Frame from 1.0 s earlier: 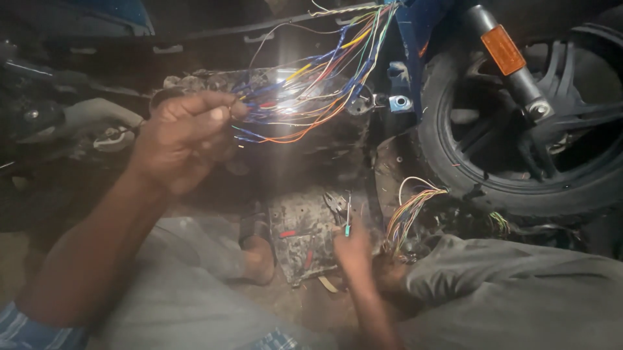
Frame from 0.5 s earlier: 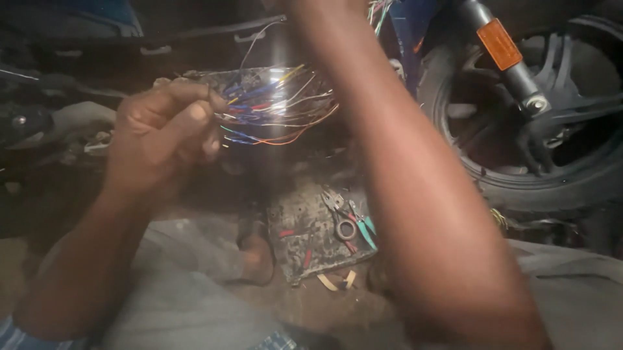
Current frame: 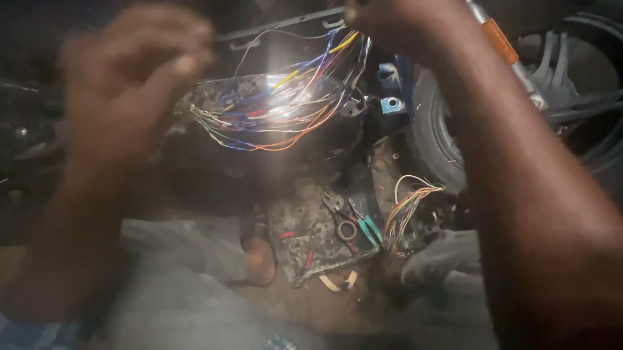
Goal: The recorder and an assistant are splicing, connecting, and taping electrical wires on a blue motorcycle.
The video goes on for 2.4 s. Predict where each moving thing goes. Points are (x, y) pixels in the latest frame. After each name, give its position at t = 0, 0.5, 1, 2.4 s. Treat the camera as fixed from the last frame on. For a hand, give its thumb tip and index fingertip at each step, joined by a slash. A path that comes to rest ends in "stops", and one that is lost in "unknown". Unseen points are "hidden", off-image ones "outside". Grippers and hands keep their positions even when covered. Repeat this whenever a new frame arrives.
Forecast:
multicolored motorcycle wire bundle: (292, 97) (320, 94) (333, 90) (332, 70)
left hand: (184, 51)/(188, 47) (320, 33)/(327, 37) (341, 29)/(343, 30) (337, 26)/(341, 21)
right hand: (350, 9)/(361, 11) (349, 25)/(348, 16) (369, 34)/(374, 25) (358, 31)/(356, 26)

